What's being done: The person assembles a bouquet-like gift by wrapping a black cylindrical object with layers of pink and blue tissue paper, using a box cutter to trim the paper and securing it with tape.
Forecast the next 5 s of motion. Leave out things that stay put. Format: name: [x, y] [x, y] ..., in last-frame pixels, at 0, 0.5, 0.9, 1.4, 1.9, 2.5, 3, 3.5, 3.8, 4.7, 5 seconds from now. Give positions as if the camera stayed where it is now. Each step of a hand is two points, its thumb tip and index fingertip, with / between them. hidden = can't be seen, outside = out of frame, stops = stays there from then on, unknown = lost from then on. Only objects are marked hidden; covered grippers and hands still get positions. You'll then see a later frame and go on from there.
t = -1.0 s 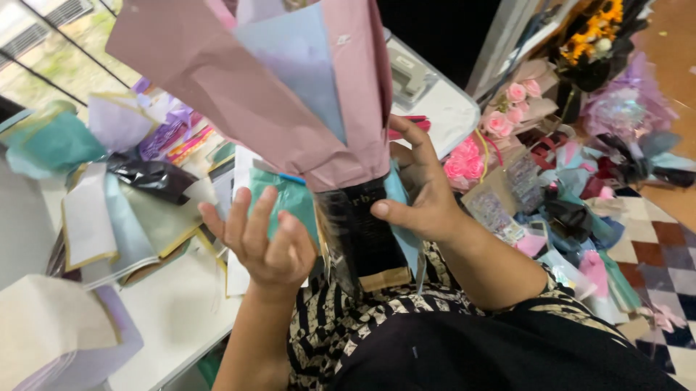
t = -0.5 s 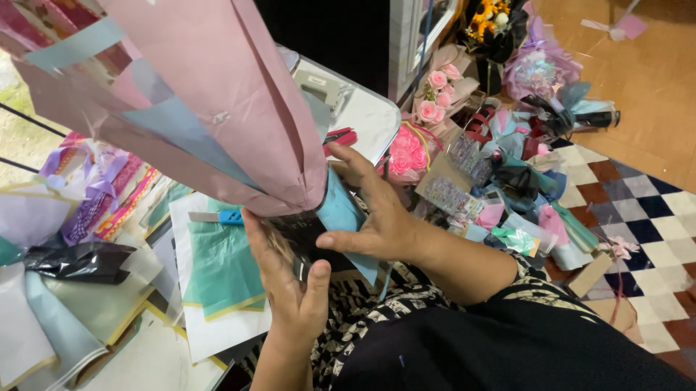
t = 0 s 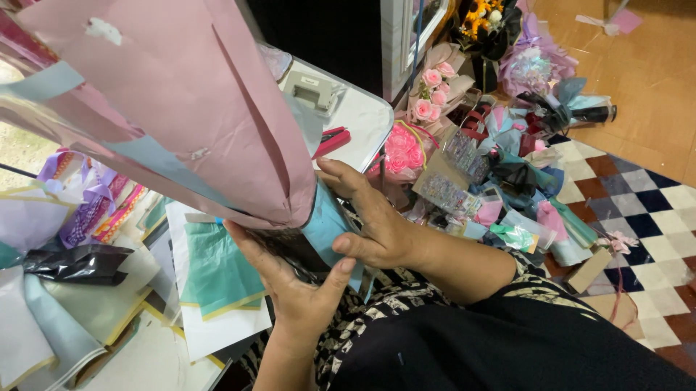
pink and blue paper-wrapped bouquet: [212, 141] [201, 159] [204, 165] [197, 176] [94, 220] [83, 242] [101, 229] [89, 247] [78, 259] [155, 235] [162, 227]
left hand: [347, 256]/[230, 225] [325, 245]/[214, 231] [316, 250]/[211, 235] [306, 256]/[203, 244] [246, 284]/[135, 292] [231, 290]/[116, 311] [236, 287]/[123, 309] [225, 295]/[109, 317] [217, 301]/[99, 328] [254, 278]/[139, 302] [253, 282]/[140, 297]
right hand: [338, 243]/[324, 162] [340, 241]/[305, 165] [332, 243]/[298, 172] [321, 243]/[290, 179] [302, 258]/[261, 216] [273, 273]/[245, 239] [271, 272]/[247, 249] [257, 205]/[244, 155] [247, 205]/[229, 159] [238, 233]/[249, 236] [249, 220]/[260, 223]

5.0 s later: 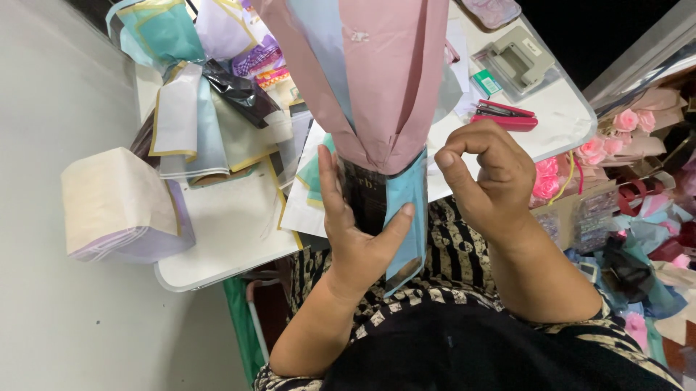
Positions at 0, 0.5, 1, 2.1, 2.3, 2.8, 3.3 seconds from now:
pink and blue paper-wrapped bouquet: [372, 103] [382, 109] [381, 115] [434, 111] [422, 119] [417, 124] [411, 114]
left hand: [406, 203]/[318, 152] [400, 213]/[327, 145] [399, 216]/[331, 149] [405, 189]/[396, 137] [409, 189]/[397, 136] [410, 204]/[389, 146] [388, 192]/[363, 160]
right hand: [448, 146]/[450, 155] [468, 139]/[464, 148] [450, 182]/[431, 149] [553, 151]/[564, 158] [580, 166]/[580, 150] [532, 212]/[468, 145] [457, 172]/[468, 135]

